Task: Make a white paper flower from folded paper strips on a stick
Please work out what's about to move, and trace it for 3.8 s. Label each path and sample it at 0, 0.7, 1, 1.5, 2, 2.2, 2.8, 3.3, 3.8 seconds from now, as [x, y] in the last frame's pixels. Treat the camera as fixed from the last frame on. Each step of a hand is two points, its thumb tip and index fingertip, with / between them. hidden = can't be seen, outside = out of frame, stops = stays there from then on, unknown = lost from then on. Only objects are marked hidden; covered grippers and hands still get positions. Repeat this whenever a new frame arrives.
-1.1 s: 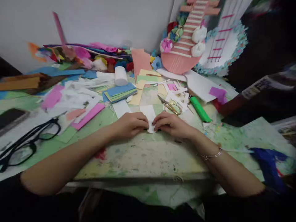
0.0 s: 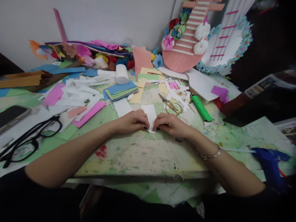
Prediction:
left hand: [148, 126]/[149, 131] [149, 126]/[151, 127] [149, 125]/[149, 124] [149, 125]/[150, 128] [147, 131]/[152, 132] [143, 132]/[150, 131] [141, 133]/[150, 131] stops
right hand: [158, 126]/[154, 132] [158, 126]/[154, 125] [156, 126]/[154, 123] [156, 126]/[154, 124] [157, 126]/[155, 125] [156, 128]/[154, 129] [159, 130]/[152, 134] [160, 129]/[152, 132] [160, 128]/[151, 130]

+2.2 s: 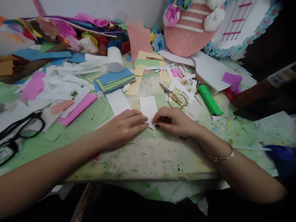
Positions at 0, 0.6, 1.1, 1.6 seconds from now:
right hand: [157, 124]/[155, 125] [160, 127]/[152, 132] [161, 126]/[152, 129] [161, 126]/[151, 127]

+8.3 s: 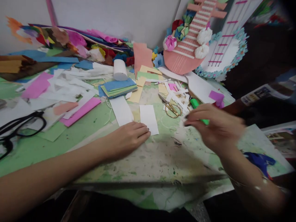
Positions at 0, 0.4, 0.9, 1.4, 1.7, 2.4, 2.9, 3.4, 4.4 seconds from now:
right hand: [187, 123]/[182, 123] [160, 131]/[154, 129] [154, 128]/[153, 130] [155, 128]/[155, 129] stops

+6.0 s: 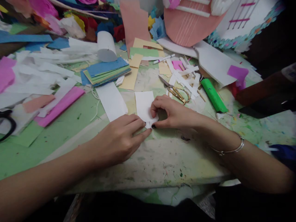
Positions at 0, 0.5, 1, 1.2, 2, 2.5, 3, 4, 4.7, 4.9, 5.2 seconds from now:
white paper strip: [145, 109] [146, 109] [145, 109] [145, 109] [144, 109] [144, 109] [144, 109] [142, 99] [143, 105] [145, 112] [142, 107]
left hand: [143, 136]/[151, 132] [144, 137]/[151, 132] [141, 133]/[147, 129] [142, 133]/[148, 128] [143, 131]/[146, 126] [142, 132]/[145, 126] [140, 130]/[141, 125] [134, 125]/[142, 115] [142, 123]/[144, 109] [138, 123]/[142, 125] [132, 116]/[141, 113]
right hand: [156, 123]/[155, 118] [164, 118]/[159, 115] [159, 119]/[156, 118] [154, 120]/[155, 118] [153, 121]/[155, 119] [154, 120]/[149, 121] [154, 120]/[148, 123] [140, 85]/[133, 79] [161, 133]/[149, 114] [161, 133]/[149, 119] [154, 117]/[146, 118]

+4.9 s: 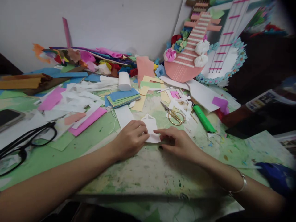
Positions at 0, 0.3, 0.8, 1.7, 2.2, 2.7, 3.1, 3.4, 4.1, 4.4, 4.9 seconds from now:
white paper strip: [151, 129] [149, 125] [146, 122] [149, 129] stops
left hand: [146, 137]/[148, 139] [142, 132]/[148, 130] [144, 129]/[148, 129] [146, 144]/[150, 147] [149, 140]/[151, 143] [149, 140]/[152, 140] [148, 139]/[149, 137] [148, 140]/[147, 139] [147, 138]/[147, 140] [147, 139]/[147, 138] [149, 138]/[149, 141]
right hand: [163, 146]/[153, 134] [158, 133]/[151, 134] [158, 130]/[153, 132] [161, 138]/[157, 143] [159, 136]/[154, 140] [157, 137]/[154, 140] [157, 136]/[153, 136] stops

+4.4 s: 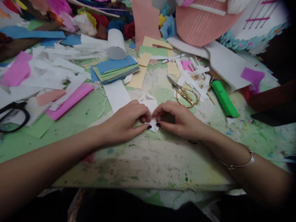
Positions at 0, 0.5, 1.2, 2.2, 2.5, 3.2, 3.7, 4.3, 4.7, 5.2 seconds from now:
left hand: [148, 124]/[148, 123] [150, 124]/[149, 127] [150, 123]/[149, 127] [146, 145]/[153, 134] [145, 145]/[151, 133] [144, 145]/[157, 131] [147, 143]/[154, 136] [148, 142]/[154, 135] [146, 140]/[151, 136] unknown
right hand: [160, 122]/[154, 119] [160, 122]/[155, 120] [159, 123]/[153, 127] [160, 123]/[155, 119] [160, 122]/[156, 121] [166, 118]/[160, 116] [164, 121]/[163, 118] [164, 124]/[162, 120] [167, 121]/[160, 122] [165, 121]/[156, 124]

